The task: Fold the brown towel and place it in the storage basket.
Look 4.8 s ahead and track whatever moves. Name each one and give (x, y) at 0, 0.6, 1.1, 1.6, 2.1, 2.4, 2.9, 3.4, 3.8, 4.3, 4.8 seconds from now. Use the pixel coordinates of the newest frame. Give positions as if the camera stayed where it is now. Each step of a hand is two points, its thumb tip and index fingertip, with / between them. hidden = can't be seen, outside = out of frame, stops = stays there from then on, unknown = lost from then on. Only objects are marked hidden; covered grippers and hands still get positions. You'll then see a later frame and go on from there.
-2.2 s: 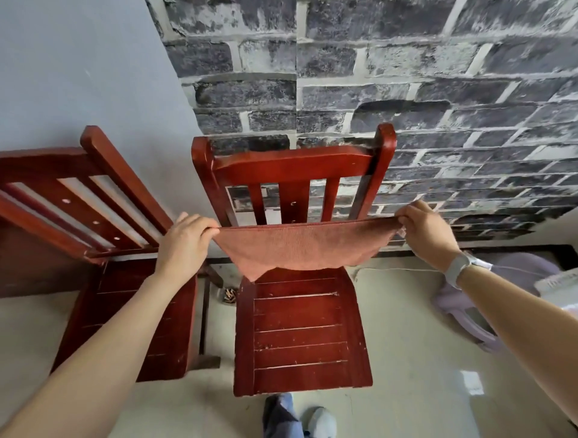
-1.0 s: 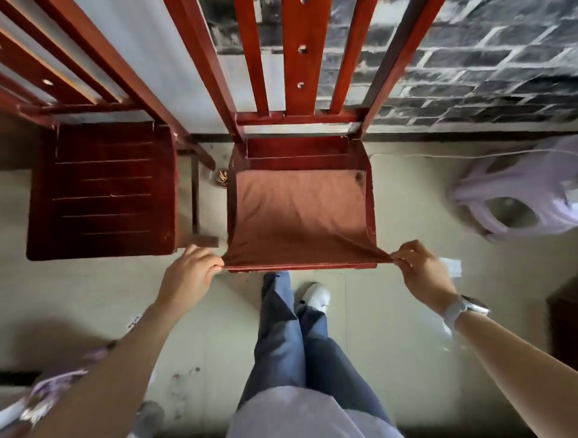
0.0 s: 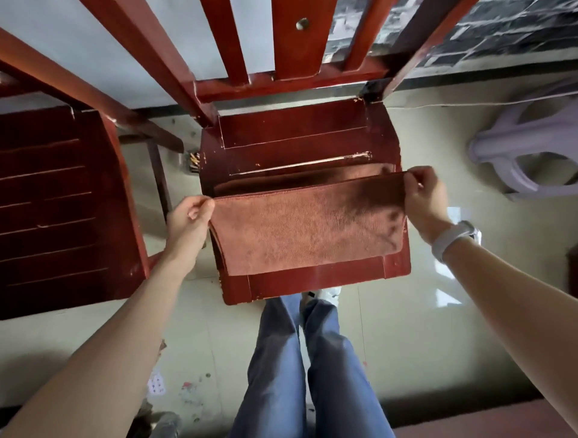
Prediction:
brown towel: (309, 230) (307, 219) (308, 218) (309, 221) (304, 221) (302, 221) (308, 220) stops
left hand: (211, 200)/(215, 201) (219, 182)/(214, 179) (227, 237)/(225, 240) (226, 246)/(220, 245) (224, 189)/(217, 178) (214, 184)/(215, 184) (263, 215)/(258, 187) (274, 209)/(264, 179) (331, 223)/(324, 189) (331, 222)/(323, 190) (345, 219)/(333, 207)
right hand: (410, 173)/(408, 170) (391, 160)/(394, 158) (396, 225)/(398, 221) (400, 239)/(399, 234) (309, 206)/(293, 178) (294, 202)/(283, 174) (293, 213)/(284, 186) (357, 185)/(350, 163) (366, 193)/(356, 169) (389, 166)/(387, 160) (375, 187)/(376, 161)

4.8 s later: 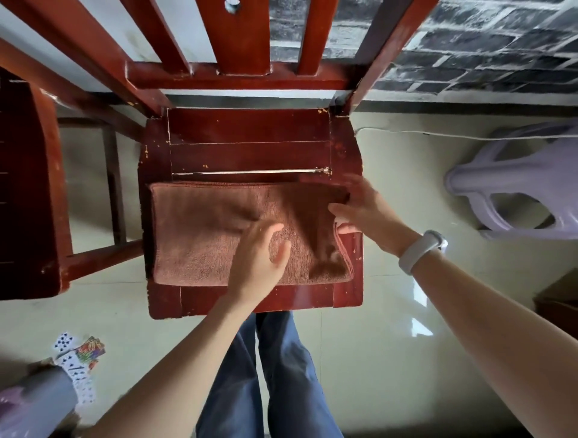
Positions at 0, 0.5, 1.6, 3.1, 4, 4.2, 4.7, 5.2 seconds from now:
brown towel: (251, 231) (205, 239) (190, 247) (205, 233) (248, 215) (247, 215) (284, 277) outside
left hand: (290, 237)/(282, 223) (282, 233)/(239, 226) (150, 278)/(156, 271) (186, 232)/(183, 201) (198, 183)/(190, 168) (199, 181)/(203, 178) (231, 249)/(229, 216) outside
right hand: (327, 206)/(333, 178) (234, 195)/(227, 196) (142, 188)/(147, 190) (220, 287)/(216, 263) (287, 222)/(291, 229) (286, 221)/(289, 224) (347, 279)/(355, 268) outside

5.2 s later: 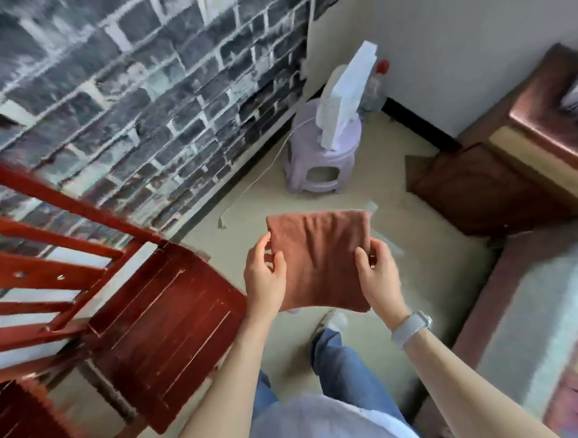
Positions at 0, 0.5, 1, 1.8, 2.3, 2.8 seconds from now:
brown towel: (320, 261) (567, 171) outside outside outside outside
left hand: (278, 251)/(270, 232) (528, 134)/(526, 115) outside outside outside outside
right hand: (358, 248)/(358, 240) outside outside outside outside outside

